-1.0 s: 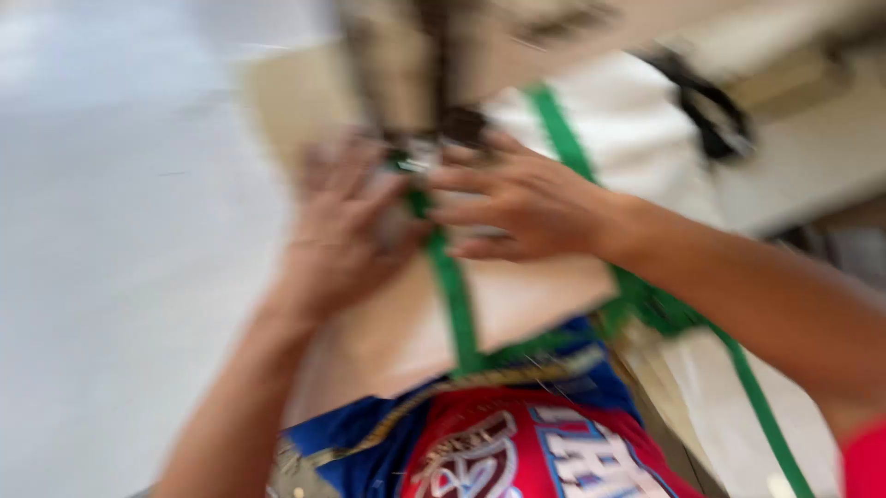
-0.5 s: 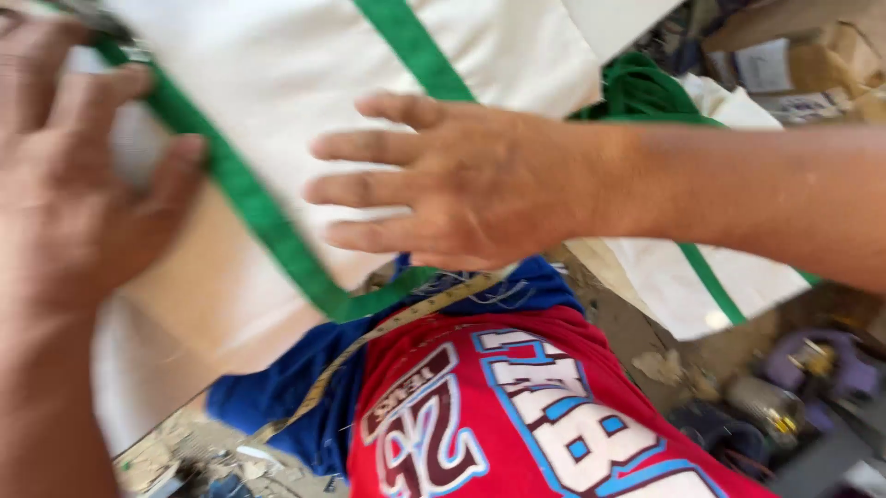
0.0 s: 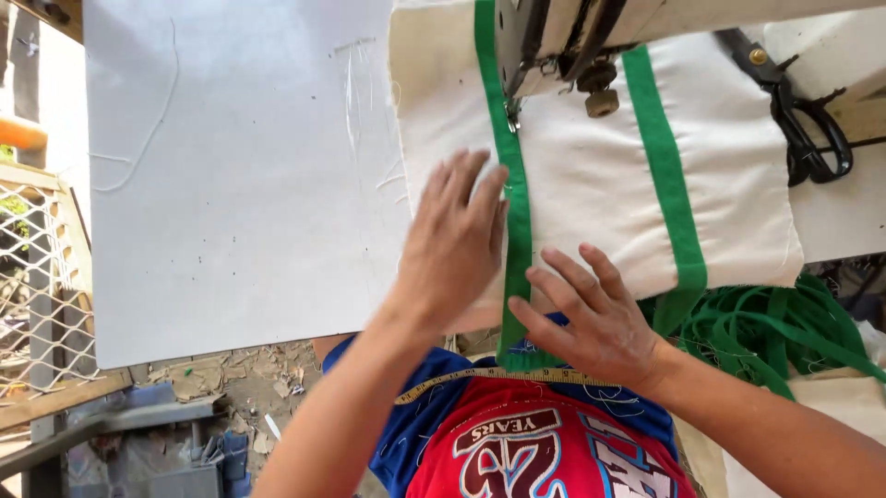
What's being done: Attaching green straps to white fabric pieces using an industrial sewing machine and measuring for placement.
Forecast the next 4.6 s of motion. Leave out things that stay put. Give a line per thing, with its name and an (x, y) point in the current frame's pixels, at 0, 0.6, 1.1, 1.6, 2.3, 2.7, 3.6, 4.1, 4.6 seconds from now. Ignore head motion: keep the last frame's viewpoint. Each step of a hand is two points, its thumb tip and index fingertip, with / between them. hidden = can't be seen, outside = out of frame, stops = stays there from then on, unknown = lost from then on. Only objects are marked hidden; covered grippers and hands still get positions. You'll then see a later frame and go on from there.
white fabric panel with green strap: (581, 173) (581, 170) (586, 165) (589, 163) (580, 159) (577, 145) (558, 73) stops
left hand: (502, 201)/(503, 168) (508, 255)/(495, 209) (524, 260)/(510, 222) (538, 276)/(517, 229) (532, 275)/(523, 243) (519, 202)/(507, 175) (480, 29)/(492, 21) (502, 57)/(502, 34) (498, 48)/(508, 16)
right hand: (526, 322)/(509, 300) (546, 335)/(526, 321) (549, 333)/(526, 321) (557, 317)/(543, 296) (549, 341)/(542, 293) (531, 264)/(526, 216) (501, 314)/(504, 247) (544, 282)/(508, 237) (532, 278)/(508, 245)

